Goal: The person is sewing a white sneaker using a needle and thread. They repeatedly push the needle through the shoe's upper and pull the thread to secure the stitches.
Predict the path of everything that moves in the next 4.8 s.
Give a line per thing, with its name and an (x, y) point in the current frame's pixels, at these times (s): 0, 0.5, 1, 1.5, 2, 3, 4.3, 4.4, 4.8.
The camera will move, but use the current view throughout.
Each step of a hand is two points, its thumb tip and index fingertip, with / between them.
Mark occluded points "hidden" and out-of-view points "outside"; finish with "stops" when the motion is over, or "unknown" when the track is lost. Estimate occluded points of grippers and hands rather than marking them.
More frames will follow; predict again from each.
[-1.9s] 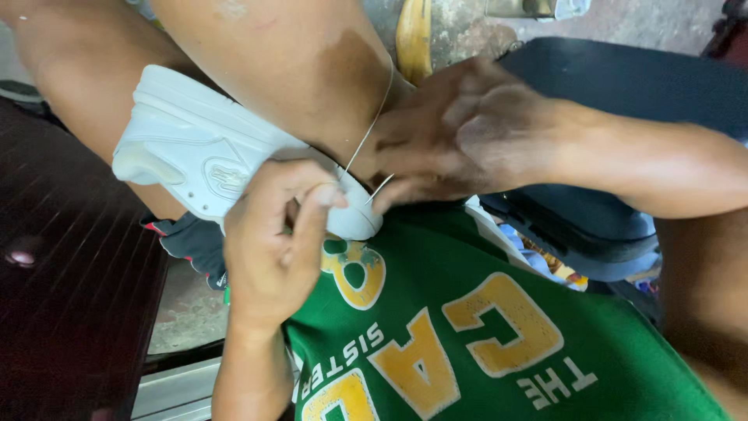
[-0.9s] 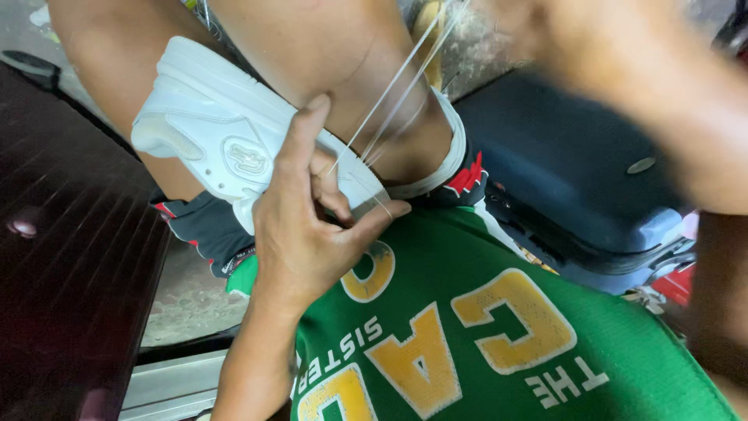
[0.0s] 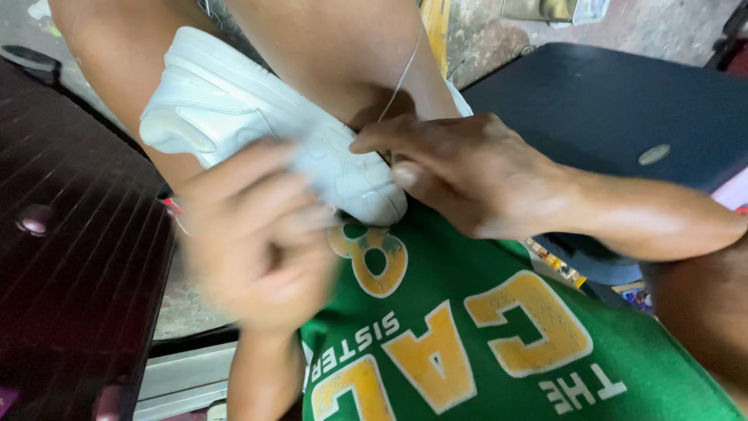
white sneaker: (267, 126) (263, 137) (263, 146) (281, 140) (268, 141) (257, 134) (245, 140) (248, 133) (264, 138)
sewing awl with wooden handle: (392, 158) (382, 175) (406, 171) (414, 178) (403, 178) hidden (321, 167) (330, 152) (350, 160)
white thread: (403, 76) (395, 90) (390, 108) (403, 124) (109, 159) (113, 135) (398, 105) (406, 93) (403, 104)
left hand: (322, 197)/(292, 155) (239, 193)/(231, 195) (219, 215)/(213, 183) (260, 200)/(205, 207) (62, 171)/(50, 192) (266, 164)/(256, 152) (259, 186)/(247, 177) (258, 200)/(254, 167) (279, 192)/(283, 153)
right hand: (415, 173)/(380, 138) (357, 215)/(337, 149) (367, 202)/(359, 148) (368, 201)/(371, 151) (361, 205)/(357, 148) (376, 216)/(341, 142) (272, 167)/(303, 165) (289, 172)/(314, 165) (476, 76)/(452, 62)

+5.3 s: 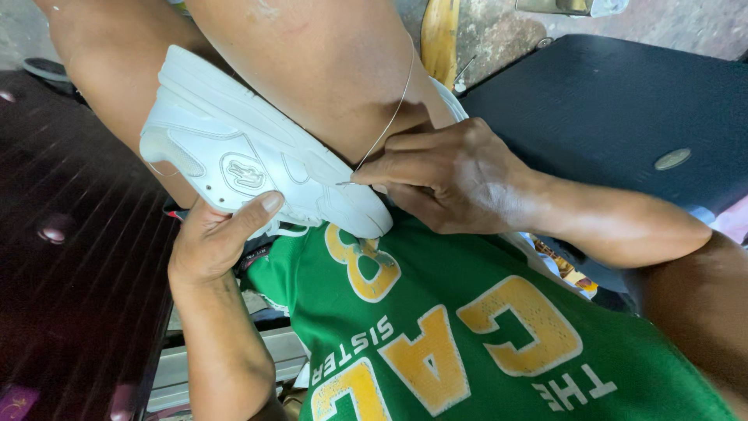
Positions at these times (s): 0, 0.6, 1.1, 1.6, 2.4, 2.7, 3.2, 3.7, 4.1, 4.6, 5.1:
white sneaker: (259, 152) (258, 149) (247, 152) (238, 148) (254, 154) (270, 151) (285, 141) (271, 150) (270, 152) (266, 147) (261, 150)
sewing awl with wooden handle: (365, 184) (359, 183) (344, 177) (350, 177) (359, 177) (410, 165) (424, 163) (379, 148) (366, 148) hidden hidden
white thread: (395, 115) (395, 115) (395, 115) (395, 115) (158, 219) (178, 221) (215, 225) (422, 101) (417, 95) (410, 100) (405, 106)
left hand: (272, 203)/(278, 171) (275, 209)/(281, 176) (289, 207)/(287, 172) (306, 196)/(294, 170) (111, 225)/(125, 226) (217, 227)/(169, 181) (117, 201)/(167, 222) (276, 187)/(274, 185) (277, 201)/(275, 174) (283, 193)/(276, 168) (290, 193)/(282, 158)
right hand: (390, 186)/(362, 176) (390, 191)/(358, 174) (408, 213)/(360, 181) (371, 212)/(354, 191) (382, 181)/(373, 171) (396, 174)/(384, 163) (403, 177)/(403, 164) (393, 186)/(385, 172) (389, 176)/(381, 169) (385, 177)/(369, 166) (388, 185)/(372, 173)

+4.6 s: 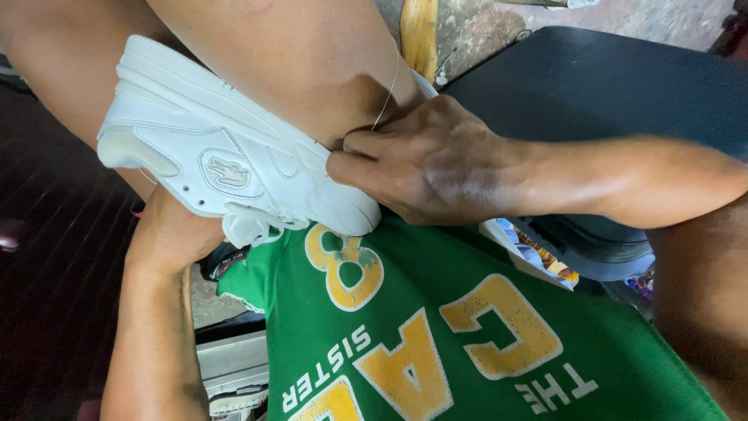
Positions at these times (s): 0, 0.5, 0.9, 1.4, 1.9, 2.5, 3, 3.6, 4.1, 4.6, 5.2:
white sneaker: (240, 146) (235, 150) (232, 147) (237, 149) (231, 141) (205, 134) (209, 130) (208, 151) (223, 156) (221, 147) (208, 161)
sewing awl with wooden handle: hidden hidden hidden (364, 139) (395, 131) (383, 185) (333, 195) (344, 188) (353, 181) (338, 178) (342, 187)
white thread: (389, 94) (385, 100) (388, 81) (354, 147) (354, 147) (319, 182) (323, 193) (367, 110) (363, 99) (368, 99) (365, 111)
left hand: (260, 194)/(252, 168) (268, 194)/(259, 157) (263, 193)/(260, 159) (270, 193)/(263, 158) (246, 239)/(201, 214) (287, 189)/(264, 133) (365, 208)/(281, 78) (356, 211)/(264, 83) (205, 230)/(207, 196) (213, 205)/(189, 217) (175, 214)/(166, 196)
right hand: (362, 176)/(345, 166) (366, 185)/(348, 173) (355, 173)/(352, 158) (357, 156)/(399, 104) (388, 162)/(437, 127) (355, 209)/(325, 139) (334, 180)/(344, 169) (495, 56)/(481, 36) (357, 181)/(319, 146) (311, 211)/(287, 150) (314, 220)/(293, 158)

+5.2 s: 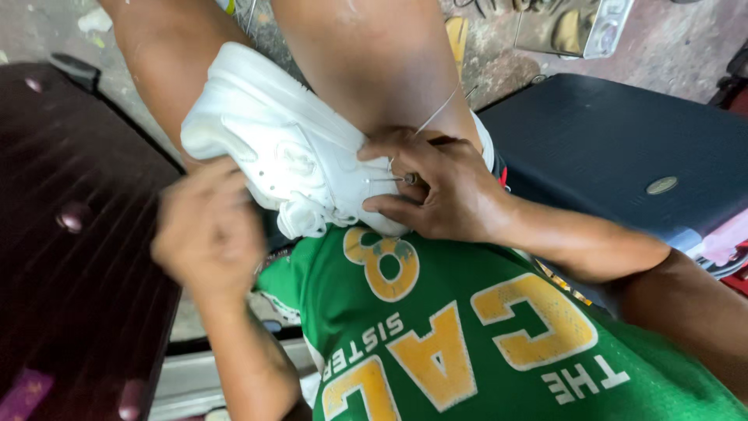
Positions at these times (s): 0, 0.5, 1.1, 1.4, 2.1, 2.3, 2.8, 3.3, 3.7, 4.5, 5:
white sneaker: (292, 146) (304, 149) (306, 140) (301, 139) (293, 146) (300, 139) (291, 147) (296, 144) (300, 141) (286, 128) (400, 142)
sewing awl with wooden handle: (404, 179) (425, 169) (455, 154) (441, 142) (392, 160) (400, 152) (404, 170) (394, 169) (388, 166) (475, 169) (529, 171)
white thread: (435, 113) (437, 111) (463, 75) (458, 84) (451, 107) (460, 84) (448, 98) (448, 98) (448, 98) (448, 98) (214, 258)
left hand: (246, 194)/(240, 178) (304, 195)/(293, 175) (291, 194)/(274, 188) (308, 192)/(294, 174) (285, 194)/(269, 194) (281, 210)/(291, 167) (304, 193)/(305, 163) (307, 191)/(309, 160) (339, 187)/(335, 169) (329, 174)/(320, 162) (120, 217)/(153, 236)
right hand: (374, 209)/(367, 149) (431, 226)/(394, 142) (418, 181)/(445, 172) (429, 170)/(437, 182) (374, 175)/(399, 182) (401, 159)/(401, 177) (435, 173)/(407, 162) (422, 180)/(395, 156) (443, 197)/(410, 168) (407, 170)/(380, 154) (505, 181)/(490, 173)

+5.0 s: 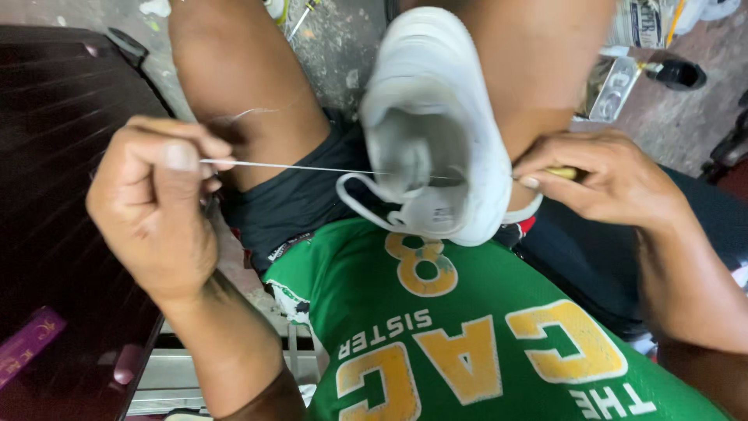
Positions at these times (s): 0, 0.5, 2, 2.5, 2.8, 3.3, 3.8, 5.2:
white sneaker: (438, 129) (475, 115) (465, 206) (438, 174) (494, 162) (463, 140) (439, 163) (382, 139)
sewing awl with wooden handle: (559, 173) (587, 175) (602, 231) (562, 212) (599, 208) (562, 194) (528, 181) hidden
white thread: (298, 167) (364, 93) (376, 101) (376, 101) hidden hidden hidden (485, 135)
yellow-handled screwdriver: (304, 14) (304, 14) outside outside outside outside hidden hidden
left hand: (178, 138)/(199, 168) (226, 47)/(214, 88) outside outside (436, 177)/(431, 170) (456, 178)/(451, 155) (379, 190)/(377, 186) (394, 180)/(388, 146)
right hand: (533, 181)/(520, 171) (558, 183)/(550, 172) (567, 237)/(561, 227) (528, 222)/(524, 212) (546, 204)/(540, 191) (467, 171)/(460, 162) (507, 196)/(498, 179) (486, 181)/(481, 164)

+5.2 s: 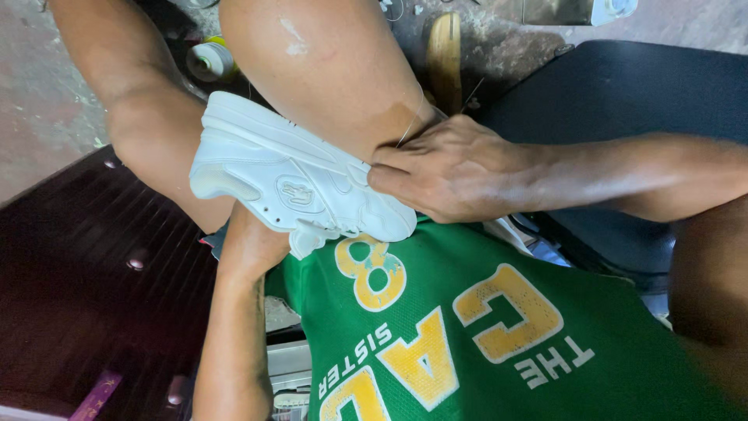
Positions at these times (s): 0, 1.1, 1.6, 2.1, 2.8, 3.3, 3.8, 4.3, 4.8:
white sneaker: (298, 175) (298, 187) (303, 177) (269, 171) (270, 164) (253, 171) (259, 164) (263, 169) (278, 190)
sewing awl with wooden handle: hidden hidden (447, 111) hidden hidden (437, 162) (428, 165) (419, 168) (409, 171)
white thread: (406, 131) hidden (411, 161) (388, 158) (394, 154) (380, 185) (398, 108) (389, 134) (372, 166)
left hand: (324, 210)/(310, 178) (311, 216)/(310, 202) (300, 224)/(289, 207) (374, 193)/(374, 172) (373, 186)/(365, 179) (334, 215)/(325, 143) (393, 218)/(314, 109) (386, 213)/(317, 108) (234, 232)/(224, 219)
right hand: (396, 191)/(385, 176) (395, 187)/(403, 156) (442, 148)/(477, 111) (409, 167)/(414, 144) (405, 178)/(422, 145) (413, 196)/(417, 181) (479, 65)/(469, 49) (454, 154)/(419, 121) (378, 197)/(355, 151)

